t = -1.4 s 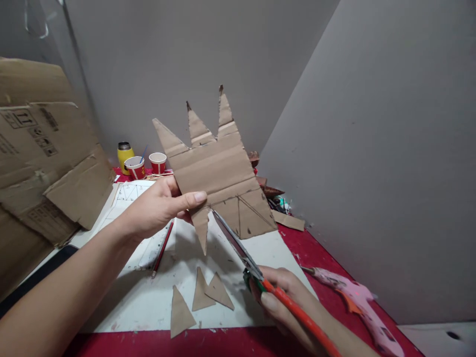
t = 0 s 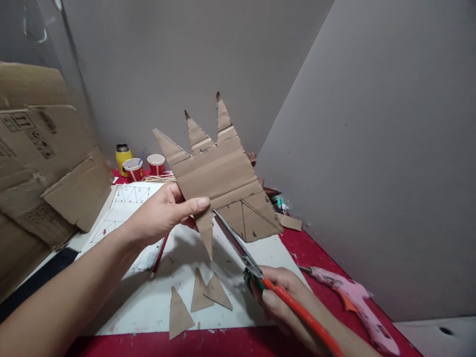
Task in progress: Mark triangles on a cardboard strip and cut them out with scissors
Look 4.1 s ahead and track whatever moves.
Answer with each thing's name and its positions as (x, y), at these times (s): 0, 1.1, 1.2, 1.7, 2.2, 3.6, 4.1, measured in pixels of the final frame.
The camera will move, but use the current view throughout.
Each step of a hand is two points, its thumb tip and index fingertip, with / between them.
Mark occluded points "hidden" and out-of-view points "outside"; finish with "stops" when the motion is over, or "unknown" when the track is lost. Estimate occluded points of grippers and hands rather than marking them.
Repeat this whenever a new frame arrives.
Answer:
spiked cardboard cutout: (216, 181) (191, 155) (192, 156) (200, 166) (205, 171) (216, 178) (214, 176)
scissors with orange and green handles: (256, 273) (250, 267) (251, 264) (249, 258) (250, 260) (255, 270) (255, 262)
left hand: (219, 202)/(204, 214) (199, 185)/(193, 192) (200, 187)/(192, 198) (211, 195)/(206, 200) (217, 200)/(213, 208) (226, 209)/(205, 214) (227, 210)/(196, 225)
right hand: (260, 290)/(270, 305) (248, 296)/(257, 295) (247, 293)/(257, 294) (242, 283)/(261, 286) (243, 285)/(262, 292) (246, 295)/(268, 296) (250, 284)/(273, 286)

